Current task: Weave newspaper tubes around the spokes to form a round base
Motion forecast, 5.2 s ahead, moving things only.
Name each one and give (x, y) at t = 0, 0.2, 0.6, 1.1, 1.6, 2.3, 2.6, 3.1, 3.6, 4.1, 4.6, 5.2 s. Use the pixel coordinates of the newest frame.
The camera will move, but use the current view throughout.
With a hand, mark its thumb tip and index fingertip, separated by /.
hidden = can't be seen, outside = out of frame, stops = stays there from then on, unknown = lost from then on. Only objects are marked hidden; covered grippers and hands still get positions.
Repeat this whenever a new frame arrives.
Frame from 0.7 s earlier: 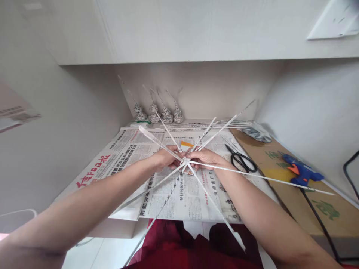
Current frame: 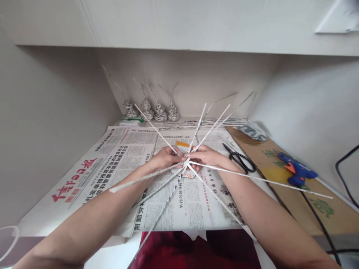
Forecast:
woven newspaper tube base with spokes: (187, 161) (184, 160) (184, 160) (183, 158) (183, 159) (182, 156) (180, 155) (182, 159) stops
left hand: (188, 160)/(181, 157) (186, 158)/(181, 154) (186, 158)/(181, 154) (184, 156)/(181, 152) (185, 157)/(184, 154) (185, 154)/(182, 152) (183, 153)/(180, 152) (184, 157)/(182, 154) stops
right hand: (186, 156)/(188, 161) (184, 158)/(186, 162) (183, 158)/(185, 157) (182, 152)/(185, 153) (184, 153)/(188, 150) (185, 150)/(185, 152) (182, 150)/(187, 151) (181, 153)/(183, 154) (184, 149)/(187, 152) (184, 151)/(185, 152) (183, 152)/(183, 152) (184, 150)/(186, 150)

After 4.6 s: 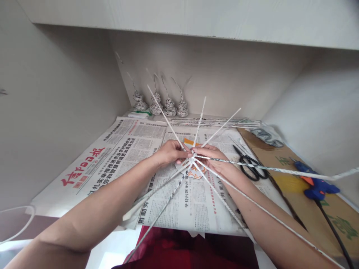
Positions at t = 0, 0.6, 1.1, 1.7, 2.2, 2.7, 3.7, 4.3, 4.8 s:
woven newspaper tube base with spokes: (192, 158) (192, 158) (186, 152) (185, 154) (189, 156) (189, 159) (193, 162) (183, 175) (193, 154)
left hand: (195, 155)/(192, 155) (195, 155)/(191, 152) (190, 149)/(187, 148) (189, 150)/(186, 149) (192, 152)/(191, 152) (192, 157)/(189, 153) (196, 160)/(197, 153) (187, 172)/(181, 171) (196, 148)/(191, 148)
right hand: (193, 150)/(192, 150) (194, 148)/(196, 148) (194, 147)/(196, 147) (191, 151)/(192, 151) (194, 152)/(194, 153) (194, 150)/(195, 149) (196, 145)/(198, 135) (198, 143)/(214, 122) (192, 149)/(192, 151)

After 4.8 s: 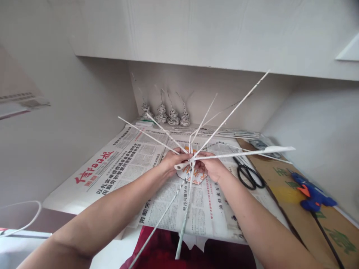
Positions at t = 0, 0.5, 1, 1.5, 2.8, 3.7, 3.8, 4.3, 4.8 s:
left hand: (195, 155)/(191, 154) (188, 155)/(184, 155) (190, 157)/(186, 155) (194, 160)/(191, 158) (190, 155)/(187, 156) stops

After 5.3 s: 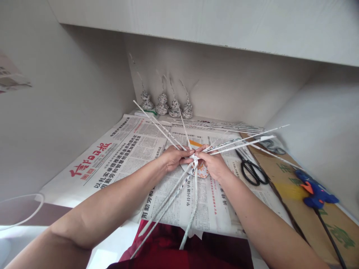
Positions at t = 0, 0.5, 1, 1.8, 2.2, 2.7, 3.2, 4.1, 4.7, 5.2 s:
woven newspaper tube base with spokes: (194, 158) (194, 157) (194, 159) (191, 159) (189, 157) (189, 155) (190, 156) (192, 158) (192, 162) (192, 170)
left hand: (194, 152)/(193, 151) (194, 152)/(191, 149) (196, 155)/(194, 151) (194, 155)/(188, 151) (192, 151)/(186, 149) (191, 150)/(186, 147) (194, 153)/(187, 149) (196, 152)/(189, 149) (198, 157)/(193, 155) (199, 165)/(196, 162)
right hand: (195, 153)/(198, 152) (199, 152)/(200, 146) (199, 148)/(200, 148) (217, 139)/(221, 135) (199, 148)/(198, 148) (193, 150)/(193, 152) (195, 153)/(195, 152) (195, 152)/(194, 157) (202, 145)/(202, 139) (230, 130)/(239, 121)

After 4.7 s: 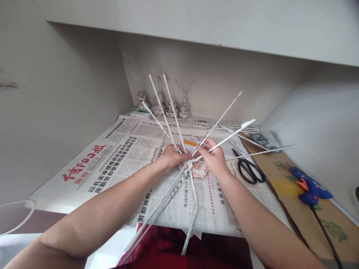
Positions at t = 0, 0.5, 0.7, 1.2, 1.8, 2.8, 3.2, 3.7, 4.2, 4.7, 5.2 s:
woven newspaper tube base with spokes: (189, 163) (189, 171) (188, 165) (186, 156) (187, 155) (183, 148) (187, 150) (191, 152) (201, 151) (191, 162) (191, 161)
left hand: (195, 157)/(190, 155) (196, 165)/(193, 162) (193, 160)/(189, 157) (189, 153)/(186, 150) (189, 150)/(186, 147) (182, 144)/(179, 141) (187, 147)/(183, 144) (186, 144)/(185, 146) (193, 150)/(193, 144) (193, 155)/(191, 157) (192, 157)/(191, 156)
right hand: (199, 145)/(199, 139) (226, 130)/(235, 120) (236, 125)/(236, 124) (196, 149)/(195, 147) (195, 152)/(197, 152) (230, 135)/(227, 138) (188, 150)/(188, 149) (192, 148)/(192, 147) (203, 147)/(202, 147) (193, 161)/(191, 159) (192, 160)/(189, 158)

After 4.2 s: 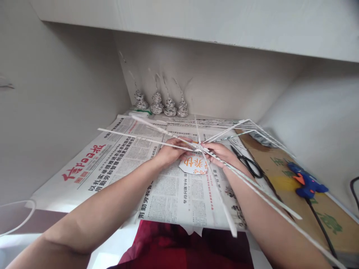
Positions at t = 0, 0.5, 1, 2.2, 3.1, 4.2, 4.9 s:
woven newspaper tube base with spokes: (199, 148) (190, 160) (189, 159) (190, 155) (190, 154) (190, 158) (191, 158)
left hand: (192, 148)/(191, 142) (191, 152)/(190, 154) (191, 154)/(189, 153) (191, 153)/(185, 150) (191, 154)/(189, 150) stops
right hand: (201, 145)/(201, 145) (192, 158)/(189, 157) (191, 157)/(188, 155) (193, 150)/(194, 150) (192, 147)/(196, 148) (192, 154)/(194, 156) (193, 154)/(195, 158)

